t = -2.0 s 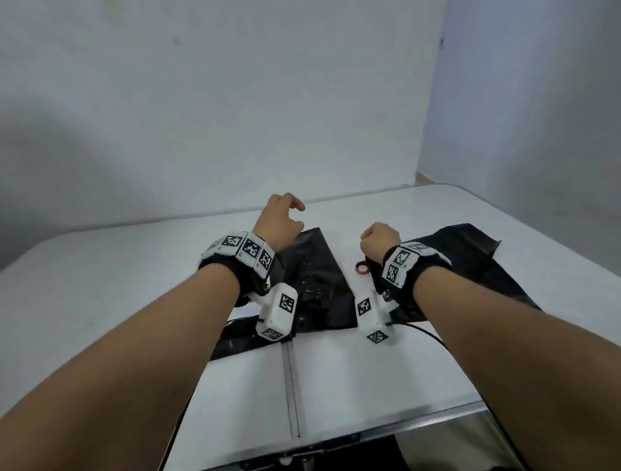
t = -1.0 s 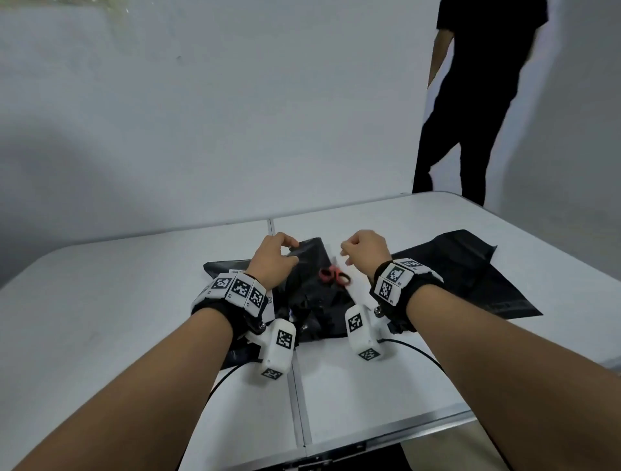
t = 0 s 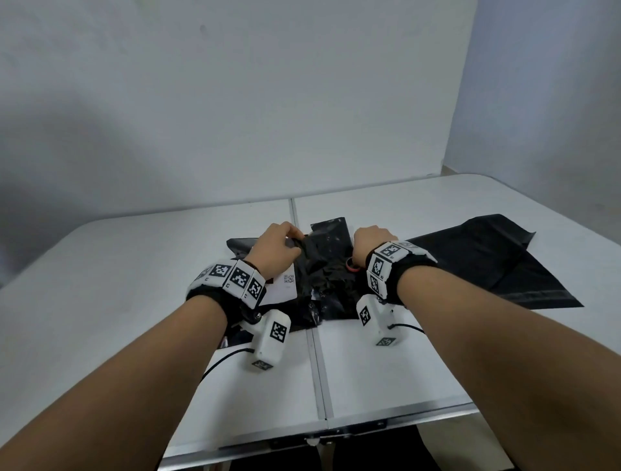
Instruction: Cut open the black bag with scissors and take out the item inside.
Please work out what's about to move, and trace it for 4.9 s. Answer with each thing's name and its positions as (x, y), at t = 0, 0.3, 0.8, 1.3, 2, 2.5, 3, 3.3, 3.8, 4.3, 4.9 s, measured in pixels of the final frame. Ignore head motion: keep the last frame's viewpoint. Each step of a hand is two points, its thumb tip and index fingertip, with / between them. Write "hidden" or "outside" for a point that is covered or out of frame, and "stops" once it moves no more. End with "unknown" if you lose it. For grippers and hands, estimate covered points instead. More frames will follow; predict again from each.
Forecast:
crumpled black mailer bag: (306, 277) (309, 279) (312, 282) (305, 281) (295, 283) (290, 286) (283, 286) (282, 290) (282, 290) (319, 276) (319, 286)
red-handled scissors: (352, 263) (363, 254) (355, 231) (328, 283) (317, 273) (312, 265) (307, 257) (313, 254) (341, 242) (377, 219) (378, 234)
left hand: (296, 247)/(302, 238) (305, 265)/(301, 259) (299, 287)/(296, 278) (295, 276)/(294, 274) (299, 269)/(296, 270) (289, 266)/(287, 268) (286, 267)/(282, 267) (281, 266)/(280, 265) (259, 258)/(259, 258) (279, 241)/(278, 238) (280, 253)/(279, 251)
right hand: (356, 259)/(363, 255) (369, 251)/(376, 252) (349, 236)/(349, 233) (319, 259)/(321, 295) (308, 257)/(311, 275) (304, 245)/(306, 263) (301, 238)/(305, 252) (310, 232)/(309, 254) (333, 231)/(334, 241) (371, 223)/(374, 227) (375, 243)/(389, 250)

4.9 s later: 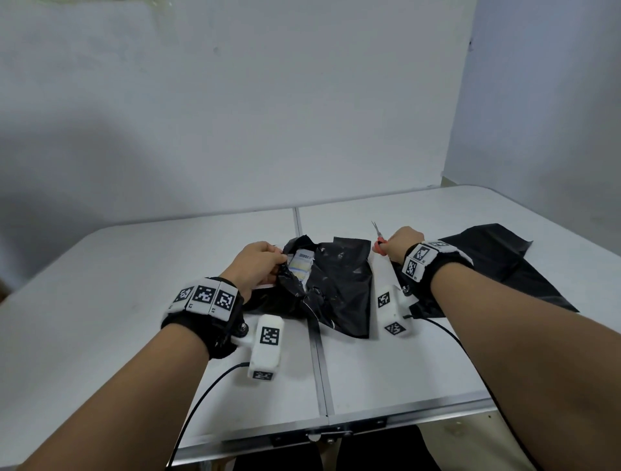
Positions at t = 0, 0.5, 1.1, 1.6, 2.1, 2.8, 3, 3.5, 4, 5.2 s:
crumpled black mailer bag: (322, 286) (319, 285) (303, 292) (308, 292) (305, 289) (283, 282) (281, 281) (279, 278) (288, 267) (287, 287)
red-handled scissors: (379, 239) (375, 246) (367, 246) (359, 247) stops
bunch of printed packets (manual): (302, 265) (302, 265) (302, 265) (302, 265) (302, 265) (277, 270) (279, 269) (281, 285) (293, 284) (356, 214)
white shipping label: (261, 288) (261, 288) (261, 288) (261, 288) (261, 288) (261, 288) (261, 288) (254, 275) (265, 271) (251, 280)
left hand: (285, 256)/(284, 255) (286, 256)/(284, 256) (278, 265)/(277, 264) (274, 270)/(277, 269) (268, 268)/(270, 269) (263, 273)/(264, 272) (267, 271)/(267, 270) (258, 274)/(259, 272) (257, 243)/(261, 257) (222, 249)/(205, 252)
right hand: (377, 248)/(390, 255) (369, 253)/(374, 255) (313, 275)/(299, 274) (320, 281)/(310, 287) (329, 267)/(326, 267) (302, 268)/(297, 265) (300, 267)/(298, 263) (281, 276)/(279, 271) (293, 268)/(286, 264) (375, 212)/(375, 221)

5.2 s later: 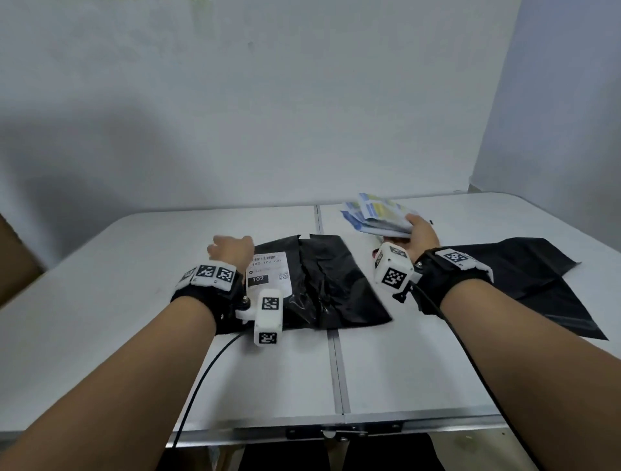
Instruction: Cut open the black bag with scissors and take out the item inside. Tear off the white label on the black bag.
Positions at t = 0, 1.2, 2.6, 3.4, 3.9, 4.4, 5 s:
crumpled black mailer bag: (306, 285) (312, 286) (311, 276) (310, 274) (311, 275) (311, 279) (315, 274)
bunch of printed packets (manual): (380, 217) (399, 226) stops
white shipping label: (269, 275) (269, 275) (285, 281) (282, 279) (284, 280) (289, 283) (289, 281)
left hand: (245, 242)/(228, 245) (283, 229)/(291, 218) (297, 281)/(297, 278) (298, 293)/(295, 296) (281, 285)/(286, 291) (289, 283)/(289, 295) (303, 295)/(286, 308)
right hand: (400, 215)/(399, 224) (352, 217)/(347, 210) (306, 309)/(307, 304) (305, 310)/(305, 295) (306, 312)/(309, 298) (323, 279)/(323, 279) (313, 300)/(302, 303)

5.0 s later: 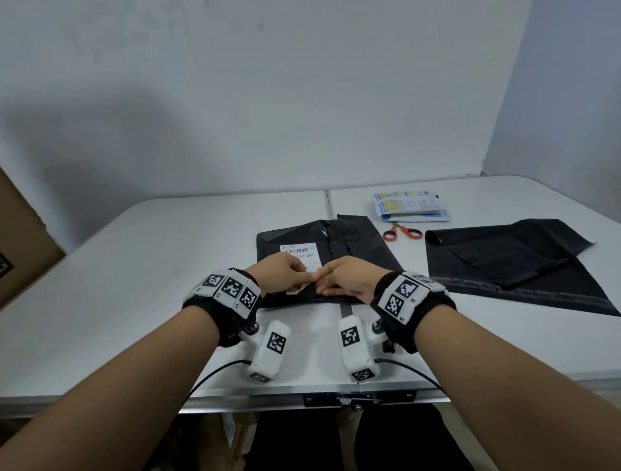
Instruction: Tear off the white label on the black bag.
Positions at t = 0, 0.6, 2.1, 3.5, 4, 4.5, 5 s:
white shipping label: (302, 261) (301, 261) (296, 262) (298, 257) (301, 260) (298, 259) (287, 255)
left hand: (316, 274)/(299, 287) (301, 273)/(301, 276) (286, 256)/(290, 258) (277, 259)/(299, 246) (309, 259)/(300, 246) (298, 260)/(295, 265) (278, 249)/(275, 251)
right hand: (326, 279)/(315, 281) (324, 285)/(309, 291) (328, 281)/(315, 279) (309, 290)/(294, 290) (311, 288)/(297, 290) (318, 289)/(311, 283) (324, 287)/(310, 281)

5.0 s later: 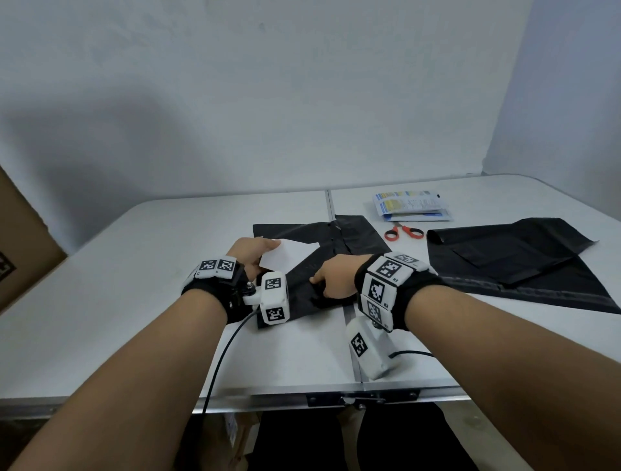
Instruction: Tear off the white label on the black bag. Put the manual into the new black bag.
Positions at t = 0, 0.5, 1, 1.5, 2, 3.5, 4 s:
crumpled black mailer bag: (322, 258) (317, 267) (304, 272) (300, 272) (307, 269) (298, 198) (300, 205)
white shipping label: (288, 254) (253, 240) (199, 208) (175, 261) hidden (150, 267) (150, 267)
smooth new black mailer bag: (514, 260) (514, 260) (514, 260) (514, 260) (514, 260) (511, 246) (500, 224)
left hand: (280, 249)/(277, 250) (253, 223)/(247, 233) (187, 199)/(191, 211) (162, 245)/(151, 242) (175, 261)/(170, 263) (309, 200)/(305, 201) (314, 199)/(288, 176)
right hand: (326, 286)/(312, 281) (323, 279)/(320, 278) (311, 257)/(312, 262) (281, 236)/(274, 245) (289, 243)/(282, 252) (447, 241)/(464, 233) (486, 206)/(495, 204)

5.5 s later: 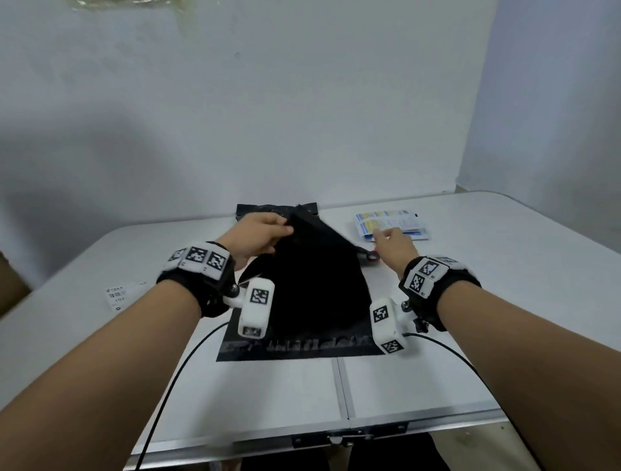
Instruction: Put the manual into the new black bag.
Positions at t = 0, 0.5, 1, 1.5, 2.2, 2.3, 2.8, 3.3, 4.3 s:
bunch of printed packets (manual): (390, 225) (390, 225) (390, 225) (390, 225) (392, 222) (391, 216) (375, 213) (380, 210) (367, 230)
smooth new black mailer bag: (306, 291) (293, 293) (289, 296) (298, 299) stops
left hand: (292, 232)/(289, 231) (235, 233)/(239, 228) (229, 240)/(212, 228) (342, 220)/(345, 209) (365, 231)/(370, 223) (369, 226)/(366, 213) (366, 228)/(362, 203) (371, 221)/(364, 180) (308, 330)/(307, 314)
right hand: (375, 232)/(380, 238) (355, 245)/(361, 244) (372, 241)/(371, 238) (432, 226)/(440, 223) (404, 215)/(408, 221) (407, 206)/(409, 211) (384, 194)/(400, 184) (382, 211)/(378, 201) (363, 223)/(362, 225)

